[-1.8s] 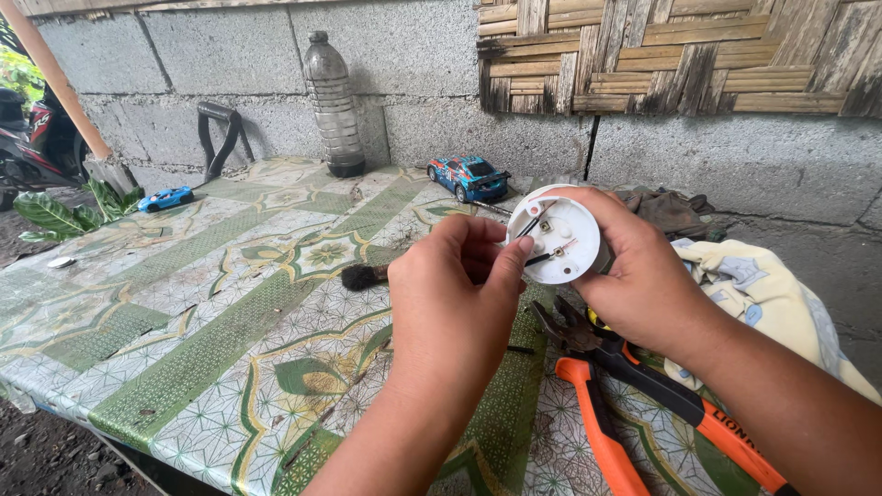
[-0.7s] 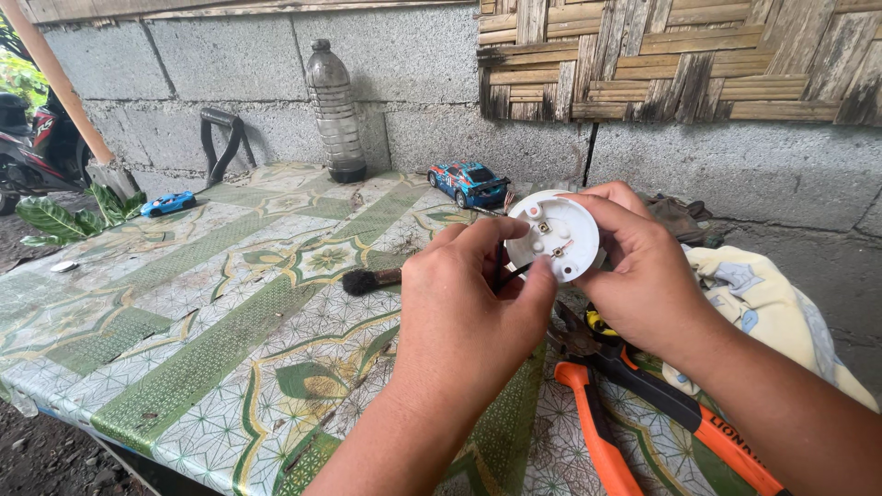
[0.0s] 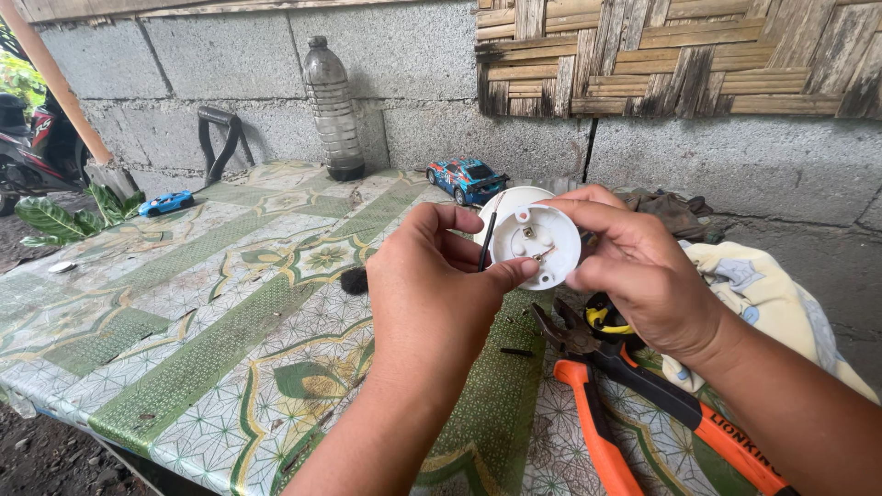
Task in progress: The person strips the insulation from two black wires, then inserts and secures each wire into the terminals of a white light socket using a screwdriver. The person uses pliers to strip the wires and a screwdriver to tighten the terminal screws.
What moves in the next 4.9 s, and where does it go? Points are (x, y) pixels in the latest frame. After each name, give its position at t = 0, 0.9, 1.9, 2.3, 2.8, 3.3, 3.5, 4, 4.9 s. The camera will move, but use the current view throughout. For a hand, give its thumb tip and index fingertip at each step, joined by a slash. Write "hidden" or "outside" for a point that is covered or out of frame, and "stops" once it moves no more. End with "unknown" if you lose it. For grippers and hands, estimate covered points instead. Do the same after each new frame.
white light socket with bulb: (532, 241) (534, 234) (471, 223) (467, 238) (473, 239) (476, 240) (480, 235) (503, 235) (509, 238)
black two-wire cable: (484, 252) (491, 246) (431, 245) (430, 258) (436, 258) (440, 258) (445, 254) (473, 257) (482, 261)
small brass terminal screw: (525, 311) (525, 311) (525, 311) (516, 317) (505, 323) (520, 270) (527, 243) (507, 257) hidden
left hand: (529, 267)/(476, 238) (529, 258)/(496, 227) (464, 247)/(445, 218) (461, 258)/(444, 230) (469, 260)/(451, 232) (472, 260)/(452, 233) (479, 256)/(460, 228) (507, 259)/(480, 233) (515, 261)/(487, 239)
right hand: (573, 268)/(533, 220) (549, 239)/(524, 201) (548, 271)/(535, 262) (526, 325)/(520, 305) (514, 329)/(512, 312) (512, 312)/(517, 300) (539, 250)/(547, 238) (523, 266)/(532, 249) (530, 264)/(543, 254)

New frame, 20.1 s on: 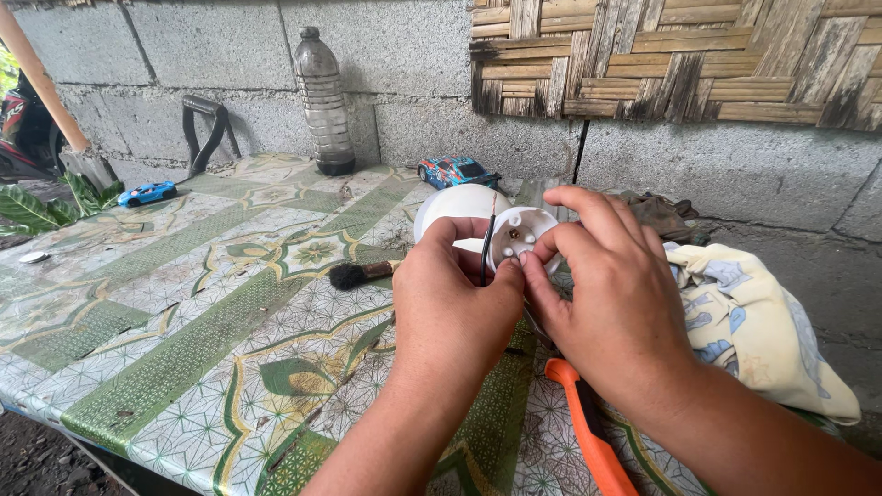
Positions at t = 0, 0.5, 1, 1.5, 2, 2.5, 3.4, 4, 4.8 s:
white light socket with bulb: (514, 236) (496, 237) (495, 236) (493, 240) (495, 245) stops
black two-wire cable: (485, 258) (465, 255) (465, 258) (462, 260) (467, 265) (469, 270) (474, 271) stops
black and yellow screwdriver: hidden (560, 236) (551, 228) (634, 288) (622, 320) hidden hidden hidden hidden
left hand: (511, 265)/(489, 242) (492, 260)/(471, 235) (492, 260)/(471, 238) (488, 264)/(465, 239) (492, 267)/(472, 244) (496, 271)/(475, 245) (501, 274)/(479, 250) stops
right hand: (524, 264)/(548, 256) (576, 233)/(595, 206) (536, 244)/(567, 243) (620, 298)/(615, 307) (612, 348)/(647, 311) (516, 282)/(522, 265) (516, 277)/(526, 269) (523, 281)/(531, 271) (513, 269)/(537, 275)

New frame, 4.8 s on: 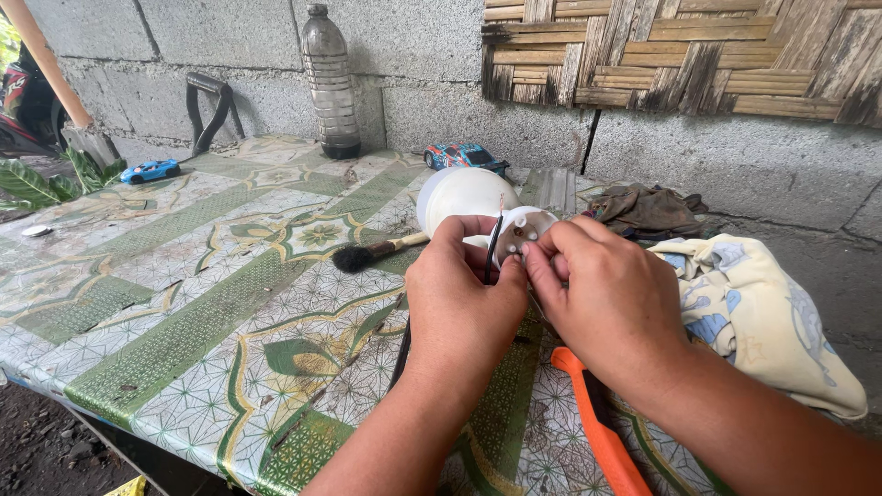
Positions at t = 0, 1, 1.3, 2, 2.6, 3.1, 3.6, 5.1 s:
right hand: (524, 252)/(548, 259) (533, 261)/(546, 254) (532, 266)/(547, 253) (534, 265)/(544, 256) (537, 264)/(551, 260) (534, 266)/(549, 257) (535, 267)/(548, 256) (532, 256)/(554, 263)

